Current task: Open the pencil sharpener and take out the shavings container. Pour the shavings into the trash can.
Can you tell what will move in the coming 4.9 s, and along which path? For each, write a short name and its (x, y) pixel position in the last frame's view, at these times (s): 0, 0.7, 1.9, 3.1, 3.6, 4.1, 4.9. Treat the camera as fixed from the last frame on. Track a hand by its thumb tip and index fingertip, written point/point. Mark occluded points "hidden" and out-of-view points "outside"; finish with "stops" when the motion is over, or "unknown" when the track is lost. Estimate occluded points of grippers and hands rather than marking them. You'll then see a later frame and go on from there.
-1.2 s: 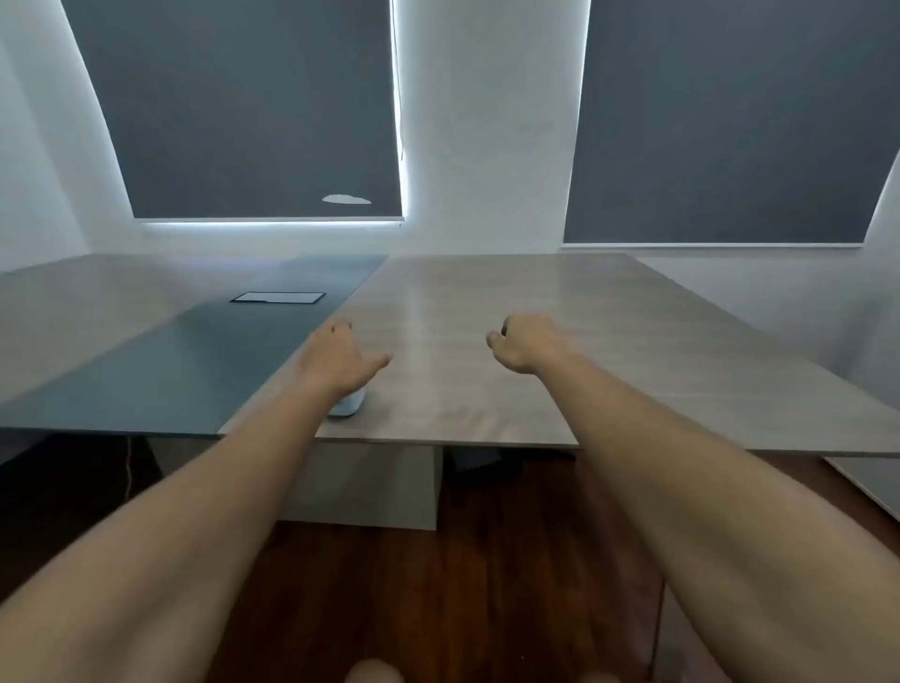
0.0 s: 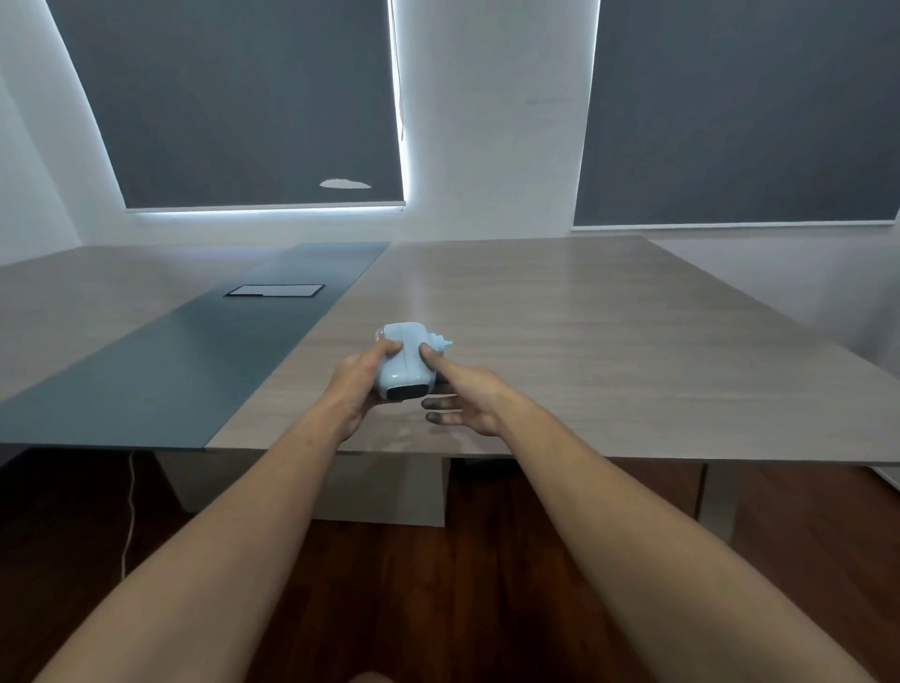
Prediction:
light blue pencil sharpener: (405, 360) (419, 369) (421, 386) stops
translucent blue shavings container: hidden (495, 374) (716, 407) outside outside outside outside
left hand: (399, 346)/(404, 355) (426, 367)/(396, 357) (647, 367)/(617, 347) outside outside outside outside
right hand: (419, 347)/(417, 379) (501, 362)/(504, 370) (739, 414)/(741, 393) outside outside outside outside

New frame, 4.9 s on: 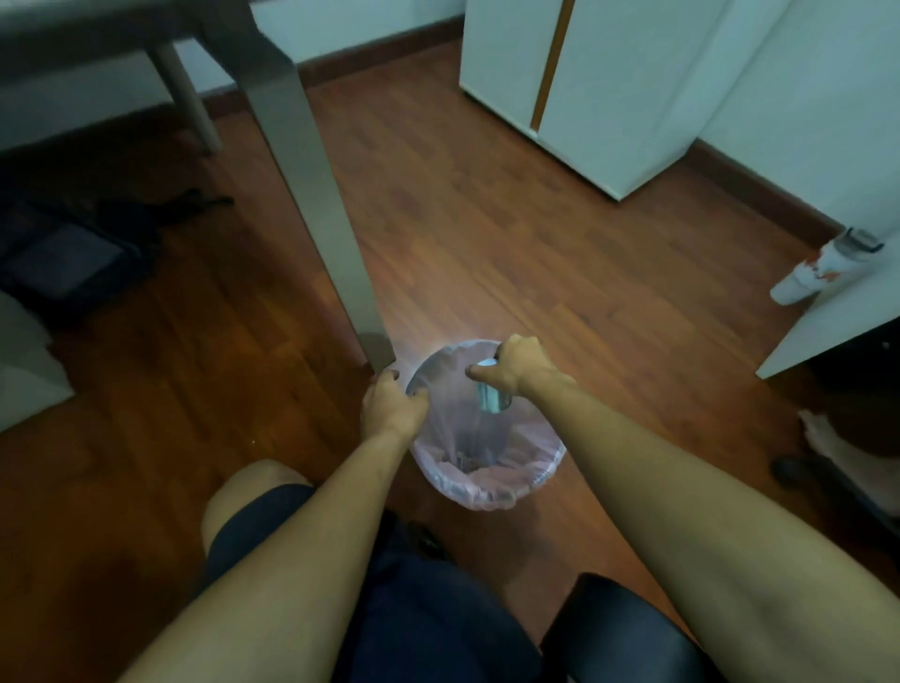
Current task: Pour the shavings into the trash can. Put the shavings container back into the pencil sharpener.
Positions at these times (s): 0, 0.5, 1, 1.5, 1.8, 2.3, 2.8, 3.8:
translucent blue shavings container: (492, 386) (437, 252) outside hidden outside hidden hidden hidden
left hand: (422, 386)/(396, 373) (320, 256)/(310, 250) unknown
right hand: (465, 370)/(503, 380) (408, 189)/(452, 236) unknown

